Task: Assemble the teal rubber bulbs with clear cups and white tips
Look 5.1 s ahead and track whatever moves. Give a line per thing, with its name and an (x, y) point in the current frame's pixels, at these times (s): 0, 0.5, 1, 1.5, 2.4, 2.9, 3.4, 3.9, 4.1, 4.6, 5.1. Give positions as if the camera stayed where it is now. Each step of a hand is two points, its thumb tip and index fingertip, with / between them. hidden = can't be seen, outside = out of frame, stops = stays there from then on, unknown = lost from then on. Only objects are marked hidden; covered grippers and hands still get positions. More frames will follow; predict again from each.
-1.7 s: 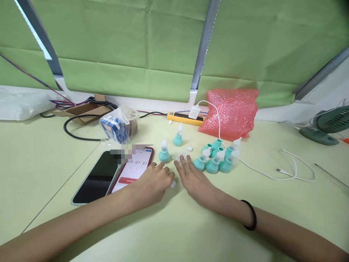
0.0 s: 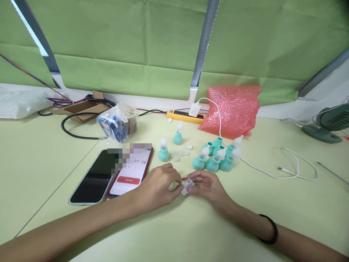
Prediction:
teal rubber bulb: (208, 148) (208, 148) (208, 148) (208, 148) (208, 148) (208, 148) (208, 148) (208, 148) (212, 148) (209, 148) (215, 151)
clear plastic cup: (188, 187) (190, 188) (193, 186) (193, 185) (194, 202) (194, 206) (196, 202) (197, 196) (194, 193) (188, 187) (177, 172)
left hand: (182, 184)/(183, 185) (189, 185)/(192, 186) (191, 185)/(197, 186) (186, 186)/(202, 185) (205, 216)/(207, 210) (208, 225)/(199, 220) (207, 217)/(206, 204) (202, 208)/(205, 194) (198, 202)/(201, 190) (189, 200)/(198, 188) (189, 182)/(179, 172)
right hand: (189, 191)/(189, 180) (191, 193)/(190, 182) (192, 188)/(192, 179) (194, 186)/(196, 178) (199, 209)/(203, 205) (203, 212)/(206, 210) (228, 218)/(245, 187) (231, 135)/(222, 142) (213, 137)/(214, 147) (213, 146)/(209, 143) (216, 153)/(216, 143)

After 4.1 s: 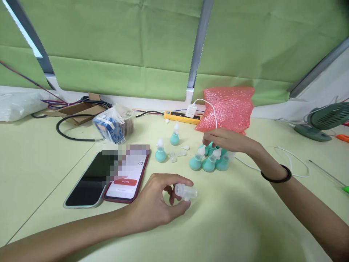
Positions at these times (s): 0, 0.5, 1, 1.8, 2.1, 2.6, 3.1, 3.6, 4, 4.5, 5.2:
teal rubber bulb: (206, 148) (203, 148) (204, 150) (188, 200) (190, 204) (188, 204) (188, 201) (187, 205) (187, 210) (188, 211) (186, 199)
clear plastic cup: (185, 191) (180, 186) (169, 172) (172, 191) (175, 196) (174, 196) hidden hidden hidden (170, 201) (172, 190)
left hand: (189, 200)/(193, 189) (181, 198)/(190, 187) (181, 181)/(171, 172) (176, 177)/(165, 194) (175, 182)/(167, 200) (172, 181)/(163, 201) (175, 184)/(166, 201) (176, 199)/(168, 207) (177, 209)/(166, 215) (173, 183)/(164, 205) (173, 173)/(166, 193)
right hand: (206, 137)/(207, 147) (206, 146)/(202, 144) (205, 153)/(205, 143) (191, 212)/(188, 197) (191, 213)/(183, 196) (187, 200)/(181, 198) (176, 209)/(175, 196) (176, 228)/(173, 210) (179, 242)/(169, 213) (180, 217)/(171, 209) (171, 208)/(173, 201)

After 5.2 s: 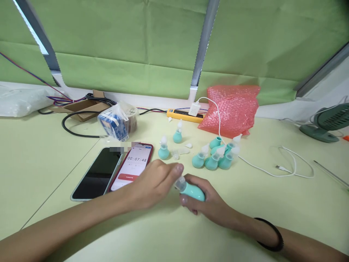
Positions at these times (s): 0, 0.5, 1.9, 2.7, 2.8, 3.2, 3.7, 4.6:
teal rubber bulb: (194, 192) (180, 188) (193, 191) (200, 195) (201, 196) (200, 195) (201, 191) (207, 189)
clear plastic cup: (181, 183) (187, 180) (180, 184) (184, 188) (185, 189) (184, 189) (185, 184) (190, 188)
white nozzle tip: hidden (159, 178) (172, 177) (174, 182) (175, 183) (174, 183) (175, 178) (178, 184)
right hand: (179, 200)/(180, 194) (181, 189)/(179, 181) (181, 193)/(180, 189) (184, 199)/(189, 201) (185, 201)/(189, 203) (184, 201)/(194, 206) (185, 195)/(186, 192) (199, 184)/(195, 181)

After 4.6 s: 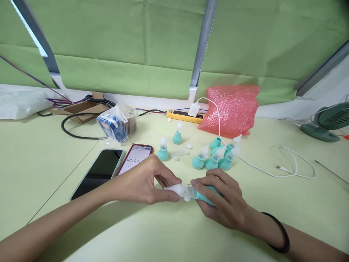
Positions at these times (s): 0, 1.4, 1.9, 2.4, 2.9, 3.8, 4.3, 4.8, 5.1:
teal rubber bulb: (206, 194) (234, 206) (220, 130) (196, 143) stops
teal rubber bulb: (215, 143) (215, 143) (215, 143) (215, 143) (215, 143) (211, 181) (208, 207) (207, 208) (211, 207)
clear plastic cup: (189, 193) (204, 200) (223, 114) (198, 135) stops
clear plastic cup: (176, 156) (176, 156) (176, 156) (176, 156) (176, 156) (176, 156) (176, 156) (173, 159) (171, 161)
white nozzle tip: (176, 190) (192, 202) (225, 100) (200, 128) (199, 131) stops
teal bulb with cup and white tip: (163, 151) (163, 151) (163, 151) (163, 151) (163, 151) (163, 151) (163, 151) (159, 148) (157, 144)
left hand: (179, 197)/(186, 198) (190, 212)/(203, 213) (170, 179)/(195, 168) (166, 193)/(173, 184) (152, 189)/(162, 195) (158, 173)/(179, 164) (177, 178)/(183, 166) (170, 175)/(178, 169) (168, 170)/(171, 172)
right hand: (198, 188)/(193, 186) (217, 209)/(219, 229) (220, 122)/(225, 94) (197, 136)/(197, 127) (206, 131)/(208, 121) unknown

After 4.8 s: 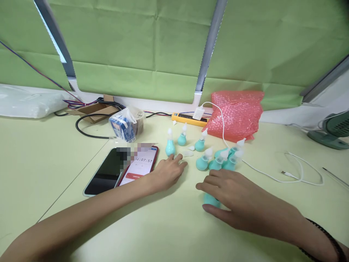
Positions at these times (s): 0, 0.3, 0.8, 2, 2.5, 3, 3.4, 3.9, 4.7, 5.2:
clear plastic cup: (179, 158) (178, 160) (176, 162) (200, 182) (200, 183) (200, 181) (199, 178) (204, 182) (206, 185) (207, 185)
left hand: (178, 171)/(184, 167) (176, 166)/(178, 169) (175, 167)/(185, 158) (207, 195)/(212, 177) (208, 194)/(214, 179) (206, 193)/(214, 179) (207, 186)/(216, 169) (204, 193)/(214, 172) (204, 197)/(223, 176) (203, 198)/(221, 177)
right hand: (207, 203)/(203, 196) (168, 232)/(159, 214) (156, 218)/(153, 203) (215, 182)/(208, 184) (220, 182)/(207, 180) (217, 186)/(202, 178) (212, 184)/(202, 171) (217, 196)/(210, 163) (210, 201)/(201, 181) (208, 205)/(201, 175)

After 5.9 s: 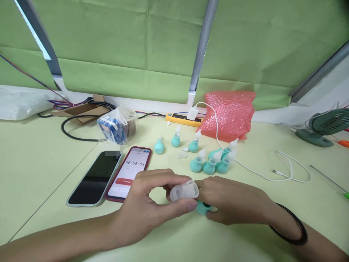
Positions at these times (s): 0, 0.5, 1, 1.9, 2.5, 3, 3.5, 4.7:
teal rubber bulb: (202, 207) (205, 189) (211, 190) (207, 198) (212, 202) (209, 200) (211, 196) (230, 195)
clear plastic cup: (184, 191) (179, 180) (183, 187) (184, 195) (193, 202) (192, 202) (193, 198) (198, 191)
white nozzle tip: (163, 182) (163, 182) (163, 182) (163, 182) (163, 182) (163, 182) hidden (178, 192)
left hand: (192, 202)/(194, 189) (179, 193)/(183, 169) (179, 201)/(186, 184) (176, 208)/(188, 189) (170, 222)/(218, 208) (180, 238)/(223, 229) (178, 219)/(210, 217) (182, 203)/(183, 190)
right hand: (211, 204)/(204, 211) (209, 200)/(191, 191) (206, 199)/(206, 201) (209, 190)/(200, 189) (208, 210)/(208, 212) (206, 216)/(213, 214) (198, 224)/(205, 215) (212, 195)/(213, 192)

